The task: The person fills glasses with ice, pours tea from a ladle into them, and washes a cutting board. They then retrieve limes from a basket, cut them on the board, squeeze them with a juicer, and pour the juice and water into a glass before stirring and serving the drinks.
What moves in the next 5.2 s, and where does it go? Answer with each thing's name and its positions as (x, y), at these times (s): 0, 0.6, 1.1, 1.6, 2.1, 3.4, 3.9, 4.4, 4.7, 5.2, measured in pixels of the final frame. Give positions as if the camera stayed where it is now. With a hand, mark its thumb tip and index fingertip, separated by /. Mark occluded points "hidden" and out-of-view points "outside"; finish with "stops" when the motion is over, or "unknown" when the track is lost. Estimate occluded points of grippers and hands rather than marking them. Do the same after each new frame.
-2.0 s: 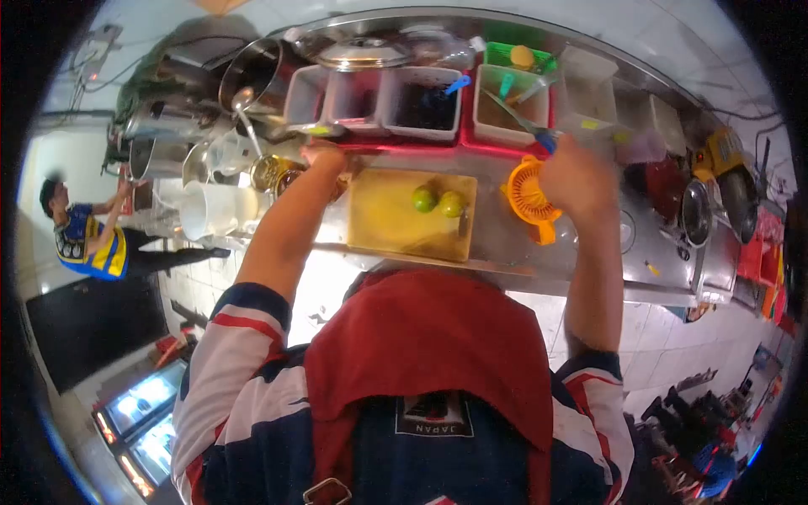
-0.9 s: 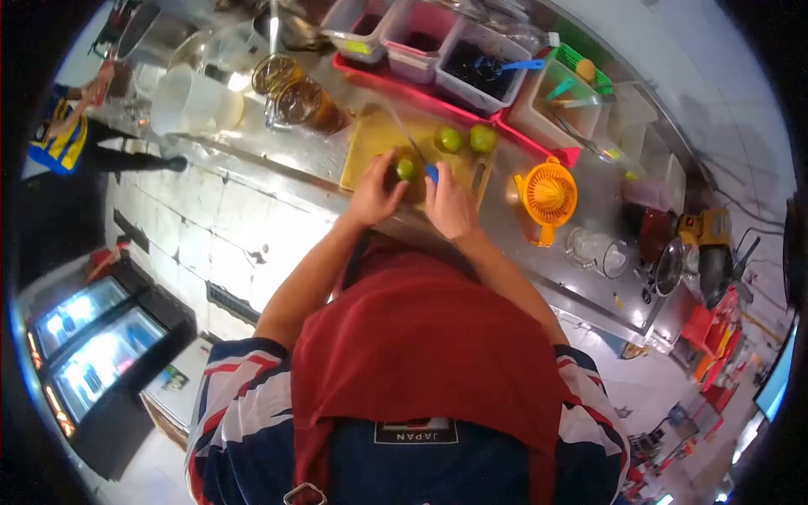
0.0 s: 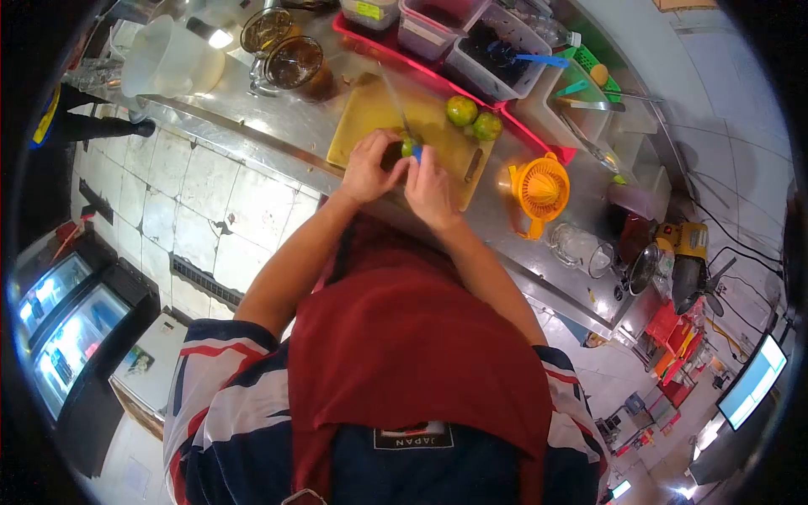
blue-handled knife: (403, 120) (409, 135) (413, 150) (426, 172) (465, 221) (407, 131) (381, 145) (379, 149) (379, 155) (400, 165)
whole green lime: (461, 111) (461, 111) (461, 111) (461, 111) (461, 111) (404, 160) (377, 164) (378, 158) (381, 154) (380, 150)
left hand: (405, 159)/(400, 138) (407, 158)/(403, 137) (405, 150)/(400, 133) (405, 149)/(401, 131) (402, 126)/(398, 98) (401, 176)/(387, 150) (387, 178)/(367, 155) (384, 172)/(367, 151) (383, 170)/(367, 153) (381, 165)/(367, 151)
right hand: (412, 162)/(421, 151) (414, 166)/(423, 159) (422, 179)/(428, 170) (437, 212)/(444, 203) (481, 260)/(486, 253) (416, 176)/(424, 174) (397, 168)/(404, 157) (399, 171)/(407, 164) (393, 172)/(403, 165) (406, 180)/(418, 175)

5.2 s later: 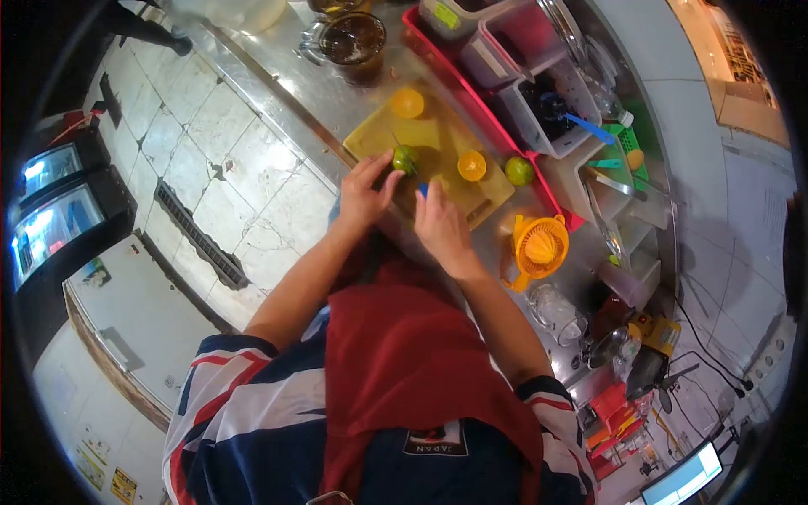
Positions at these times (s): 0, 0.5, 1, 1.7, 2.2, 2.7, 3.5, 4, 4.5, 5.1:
blue-handled knife: (418, 179) (422, 192) (421, 192) (423, 222) (421, 218) (447, 262) (442, 199) (438, 183) (442, 188) (438, 216)
whole green lime: (519, 170) (519, 170) (519, 170) (519, 170) (519, 170) (525, 178) (428, 209) (464, 189) stops
lime half: hidden hidden hidden hidden (405, 164) (369, 147) stops
left hand: (399, 173)/(391, 154) (399, 174)/(391, 153) (401, 176)/(392, 158) (399, 176)/(392, 161) (401, 171)/(395, 151) (518, 194)/(534, 171) (436, 226)/(448, 197) (462, 205)/(474, 176) (463, 201)/(475, 177) (467, 196)/(472, 173)
right hand: (419, 196)/(431, 195) (427, 202)/(440, 194) (434, 217)/(448, 209) (442, 242)/(448, 241) (456, 251)/(464, 252) (473, 299)/(473, 299) (473, 224)/(475, 223) (466, 213)/(473, 215) (467, 211)/(476, 212) (460, 244)/(467, 247)

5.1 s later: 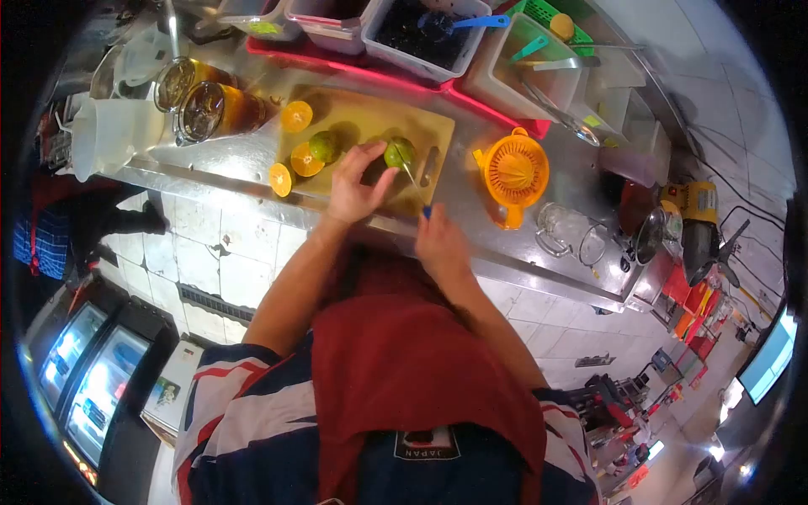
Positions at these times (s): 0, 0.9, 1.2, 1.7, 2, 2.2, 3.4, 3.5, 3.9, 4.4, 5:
blue-handled knife: (415, 187) (417, 211) (368, 179) (361, 171) stops
lime half: hidden (371, 145) (366, 129) (529, 207) (518, 176) (511, 174) (506, 177) (506, 177) (472, 166) (414, 152) (402, 146)
lime half: hidden (407, 137) (407, 137) (407, 137) (407, 137) (407, 137) (407, 137) (407, 137) (407, 137) (398, 119) (520, 199)
orange plastic citrus juicer: (515, 170) (515, 170) (515, 170) (515, 170) (514, 181) (511, 185) (512, 184) (512, 186) (514, 187) (519, 204) (512, 196)
left hand: (393, 169)/(383, 145) (366, 160)/(364, 132) (368, 163)/(371, 117) (491, 168)/(493, 138) (499, 169)/(502, 149) (493, 170)/(493, 159) (495, 173)/(497, 162) (499, 172)/(501, 162) (499, 178)/(501, 165) (414, 139)/(425, 106) (493, 175)/(504, 152)
right hand: (421, 215)/(432, 213) (433, 241)/(443, 238) (415, 221)/(426, 199) (561, 234)/(552, 212) (531, 192)/(549, 183) (517, 191)/(537, 186) (502, 178)/(520, 179) (502, 181)/(517, 179) (512, 183)/(523, 181) (443, 174)/(458, 157) (510, 205)/(528, 205)

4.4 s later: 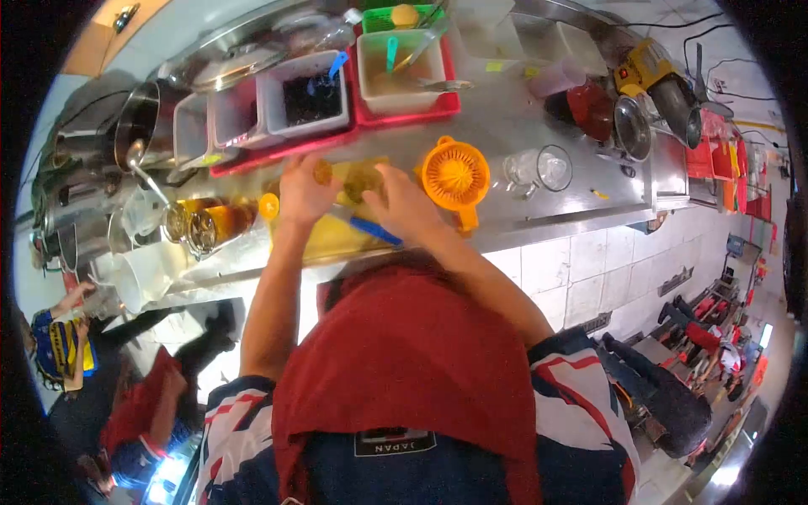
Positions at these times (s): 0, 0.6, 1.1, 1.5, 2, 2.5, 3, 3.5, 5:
lime half: (294, 216) (294, 216) (294, 216) (294, 216) (294, 216) (346, 205) (406, 194) (468, 186) (454, 176)
lime half: (322, 172) (458, 173) hidden hidden hidden hidden hidden (340, 199) (340, 199)
left hand: (341, 178)/(335, 151) (426, 166)/(424, 143) (430, 169)/(428, 166) (427, 169)/(426, 163) (429, 167)/(425, 166) (303, 227)/(300, 202) (405, 201)/(423, 172) (452, 193)/(468, 140) (435, 174)/(432, 157)
right hand: (377, 190)/(385, 170) (454, 181)/(472, 171) (440, 175)/(461, 172) (442, 180)/(461, 172) (444, 173)/(458, 171) (344, 205)/(352, 196) (421, 177)/(413, 177) (471, 194)/(475, 187) (446, 184)/(464, 173)

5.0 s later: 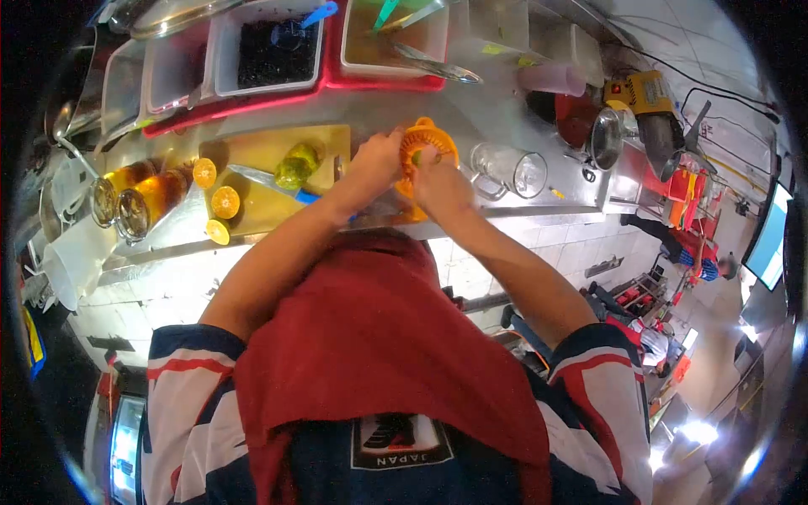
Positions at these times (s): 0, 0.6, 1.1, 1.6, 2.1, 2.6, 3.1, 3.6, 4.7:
lime half: (420, 158) (425, 153) (394, 154) (358, 155) (321, 163) (288, 172) stops
lime half: (225, 202) (225, 202) (225, 202) (228, 201) (294, 193) (428, 164) (415, 158) (417, 149) (273, 189)
orange plastic citrus juicer: (427, 155) (426, 156) (426, 152) (421, 166) (421, 166) (423, 166) (423, 155) (422, 155) (421, 179)
left hand: (403, 157)/(402, 137) (410, 157)/(402, 138) (415, 153)/(410, 145) (258, 201)/(230, 178) (310, 219)/(293, 181) (400, 154)/(384, 139) (393, 154)/(385, 150) (393, 150)/(385, 152) (229, 228)/(209, 206)
right hand: (413, 170)/(434, 159) (415, 160)/(434, 156) (416, 156)/(433, 144) (355, 167)/(379, 145) (315, 207)/(310, 194) (430, 174)/(451, 160) (408, 167)/(432, 160) (414, 153)/(434, 148) (280, 210)/(293, 185)

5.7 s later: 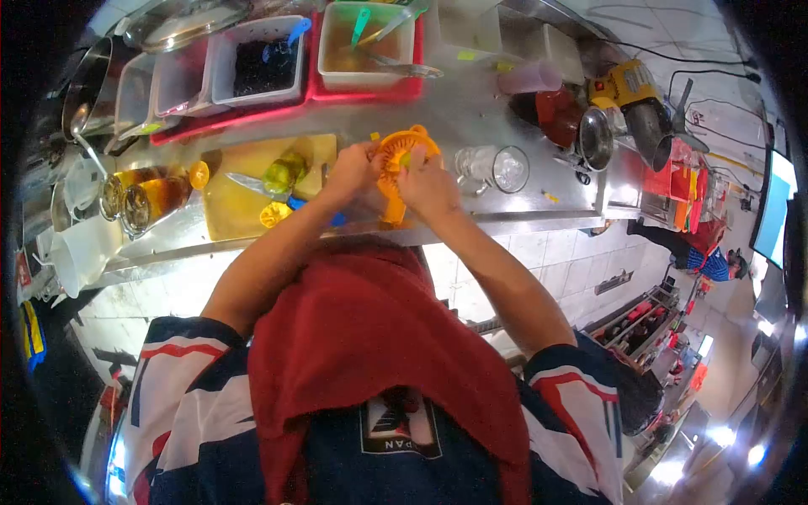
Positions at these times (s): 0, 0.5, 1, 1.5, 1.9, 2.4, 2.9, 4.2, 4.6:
lime half: (198, 174) (198, 174) (198, 174) (198, 174) (250, 176) (350, 186) (413, 176) (409, 167) hidden
lime half: (407, 158) (406, 162) (405, 159) (367, 159) (330, 161) (255, 205) stops
orange plastic citrus juicer: (408, 162) (404, 158) (401, 161) (405, 170) (406, 182) (406, 182) (407, 174) stops
left hand: (384, 156)/(381, 149) (379, 152)/(381, 150) (381, 153)/(386, 144) (393, 155)/(390, 147) (207, 173)/(197, 146) (352, 216)/(354, 170) (379, 175)/(372, 158) (386, 178)/(376, 170) (391, 178)/(381, 168)
right hand: (403, 168)/(423, 152) (394, 166)/(414, 159) (396, 165)/(413, 159) (400, 166)/(407, 166) (317, 186)/(338, 176) (371, 187)/(355, 191) (405, 181)/(429, 171) (404, 173)/(420, 170) (403, 165)/(415, 164)

